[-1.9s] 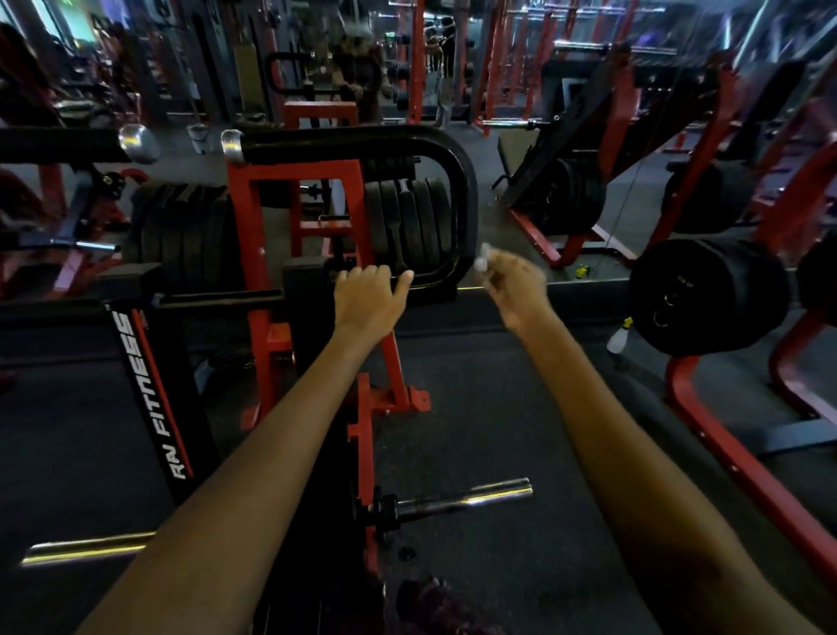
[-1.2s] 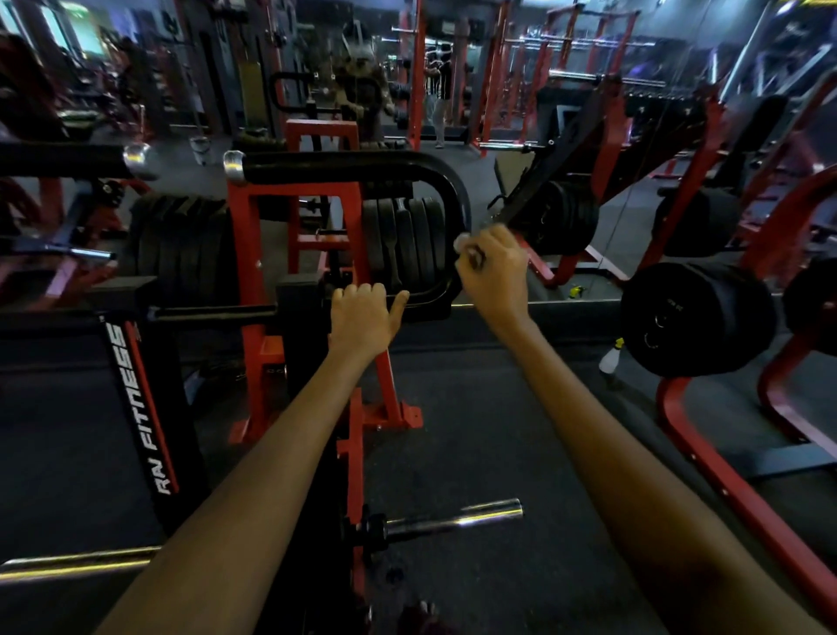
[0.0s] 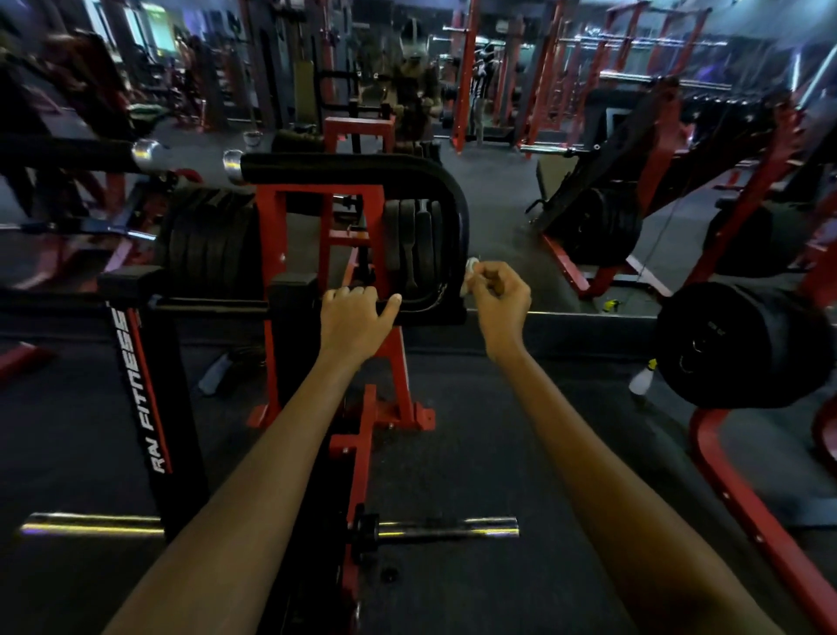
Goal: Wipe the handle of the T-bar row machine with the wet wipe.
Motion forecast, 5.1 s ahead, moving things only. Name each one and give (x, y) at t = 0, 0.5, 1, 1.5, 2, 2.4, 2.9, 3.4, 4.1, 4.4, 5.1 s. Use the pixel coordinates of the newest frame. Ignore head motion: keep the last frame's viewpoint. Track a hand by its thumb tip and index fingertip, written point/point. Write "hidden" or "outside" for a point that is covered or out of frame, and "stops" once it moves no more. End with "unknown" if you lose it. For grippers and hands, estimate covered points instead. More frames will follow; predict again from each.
white wet wipe: (471, 274) (470, 266) (457, 181) (453, 180) (365, 162) (250, 165) (259, 152) (362, 162) (298, 162) (254, 155) (232, 168)
left hand: (392, 294)/(369, 305) (392, 292)/(368, 301) (391, 291)/(369, 306) (393, 290)/(372, 303) (400, 291)/(370, 312) (395, 292)/(360, 318) stops
right hand: (474, 273)/(469, 276) (473, 265)/(469, 267) (459, 185)/(455, 185) (450, 187)/(445, 182) (366, 161)/(360, 153) (255, 161)/(244, 161) (256, 156)/(245, 153) (374, 166)/(368, 172) (299, 159)/(290, 164) (261, 153)/(252, 148) (243, 156)/(235, 160)

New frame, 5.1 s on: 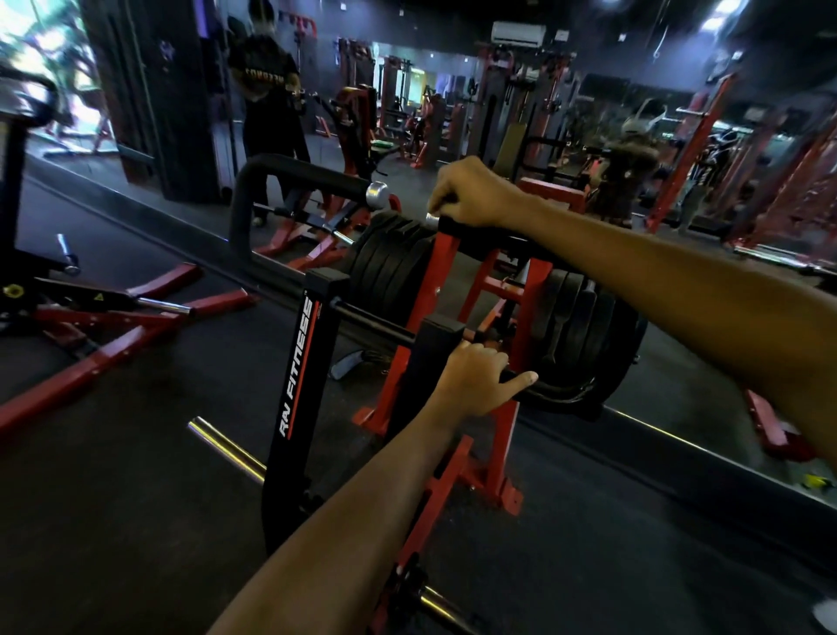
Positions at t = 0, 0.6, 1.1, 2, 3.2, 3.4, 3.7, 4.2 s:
white wet wipe: (433, 217) (533, 233) (463, 179) (584, 237) (585, 238) (596, 248) (627, 343) (626, 294)
right hand: (445, 210)/(437, 211) (566, 258)/(551, 261) (465, 187)/(464, 175) (605, 243)/(592, 227) (598, 254)/(585, 255) (618, 268)/(603, 268) (624, 363)/(620, 354) (626, 331)/(625, 316)

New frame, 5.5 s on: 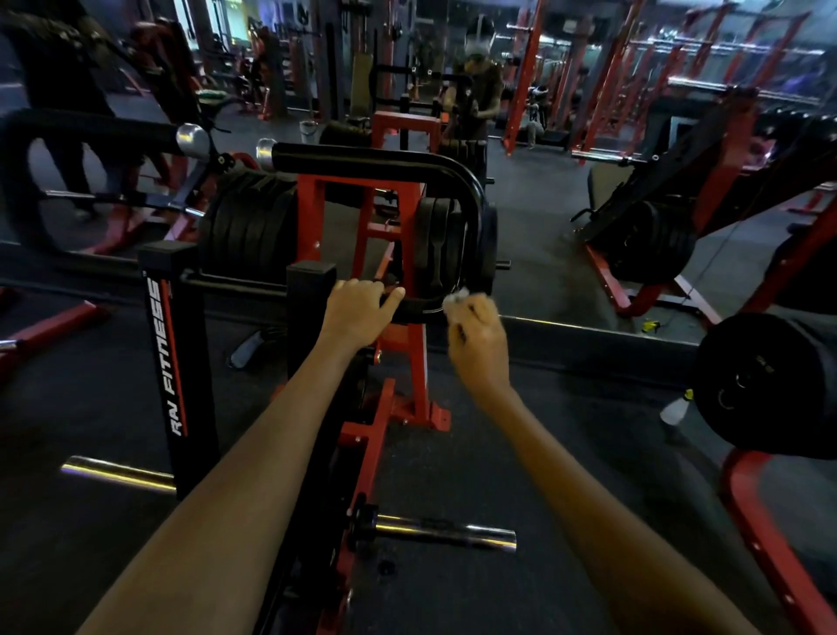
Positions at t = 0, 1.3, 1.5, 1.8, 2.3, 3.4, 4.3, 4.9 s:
white wet wipe: (456, 300) (487, 251) (485, 287) (491, 262) (468, 315) (464, 161) (473, 239) (466, 269)
left hand: (399, 285)/(378, 306) (394, 284)/(377, 303) (393, 284)/(377, 305) (393, 283)/(378, 298) (395, 284)/(380, 304) (390, 288)/(370, 293) (378, 312)/(372, 307) (337, 332)/(304, 279)
right hand: (455, 314)/(448, 308) (485, 271)/(485, 263) (487, 278)/(486, 274) (490, 257)/(487, 264) (470, 309)/(470, 311) (461, 156)/(459, 158) (478, 253)/(468, 255) (467, 286)/(457, 282)

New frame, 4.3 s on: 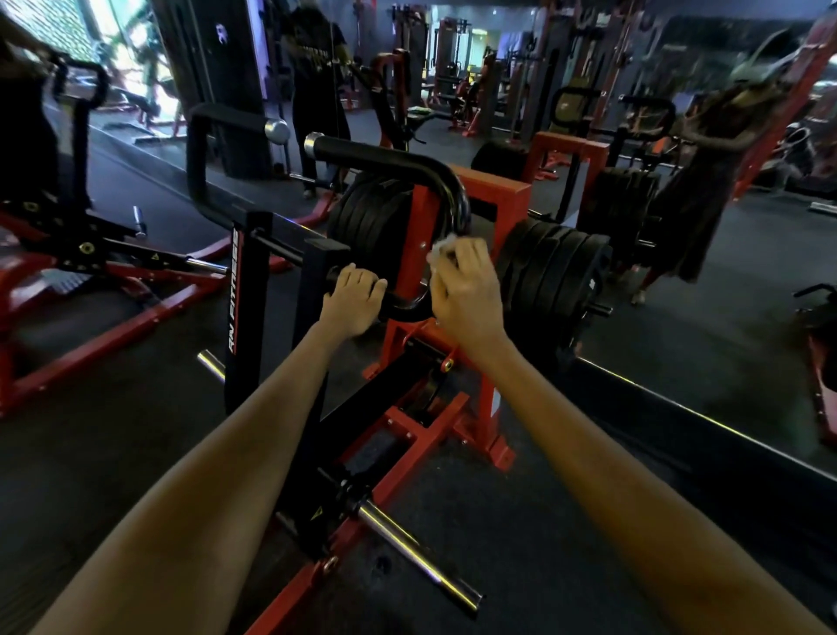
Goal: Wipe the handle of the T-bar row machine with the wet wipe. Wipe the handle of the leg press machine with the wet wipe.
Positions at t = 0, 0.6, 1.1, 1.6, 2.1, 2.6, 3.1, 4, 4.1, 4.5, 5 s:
white wet wipe: (443, 247) (433, 277) (392, 289) (334, 267) (392, 293) (446, 366) (651, 608) outside hidden hidden hidden
left hand: (368, 300)/(372, 295) (327, 306)/(313, 253) (337, 305)/(324, 241) (331, 307)/(325, 243) (330, 307)/(324, 241) (353, 408)/(370, 381) (504, 550)/(524, 537) outside outside unknown
right hand: (444, 262)/(436, 263) (430, 294)/(422, 287) (397, 308)/(389, 299) (341, 284)/(332, 263) (414, 337)/(386, 305) (459, 401)/(450, 384) (658, 628)/(629, 629) outside unknown

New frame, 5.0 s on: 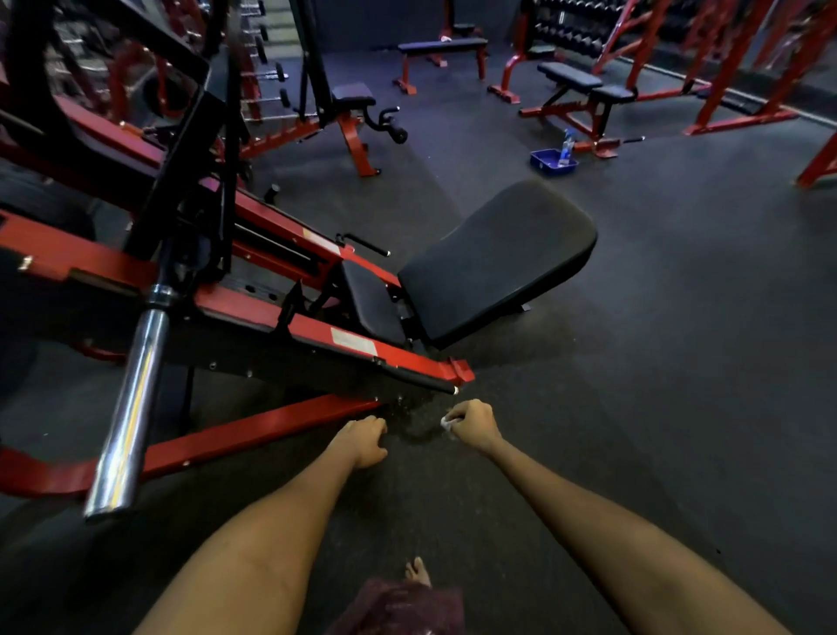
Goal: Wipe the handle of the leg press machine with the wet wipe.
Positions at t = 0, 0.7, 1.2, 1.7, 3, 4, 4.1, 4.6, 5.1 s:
white wet wipe: (449, 423) (415, 249) (366, 145) (305, 37) outside outside outside outside outside
left hand: (385, 445)/(383, 424) (370, 277)/(361, 268) (335, 146)/(317, 133) outside outside outside outside (243, 14)/(210, 16) (256, 47)/(219, 8)
right hand: (446, 421)/(446, 422) (415, 247)/(415, 251) (364, 142)/(364, 145) (303, 37)/(304, 44) outside outside outside outside outside

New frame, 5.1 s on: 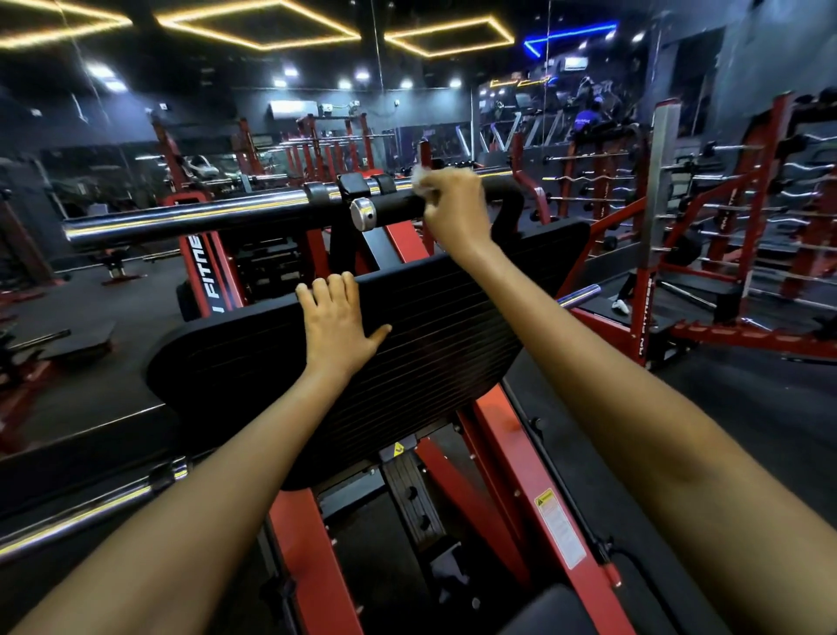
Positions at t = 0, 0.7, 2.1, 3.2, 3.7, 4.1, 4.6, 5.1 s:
white wet wipe: (422, 181) (370, 198) (481, 173) (486, 178) (479, 180) (405, 191) (437, 182) (514, 178)
right hand: (430, 188)/(417, 192) (410, 208)/(388, 201) (499, 187)/(482, 166) (488, 201)/(483, 190) (475, 198)/(472, 191) (405, 216)/(400, 201) (459, 187)/(436, 171) (532, 205)/(514, 195)

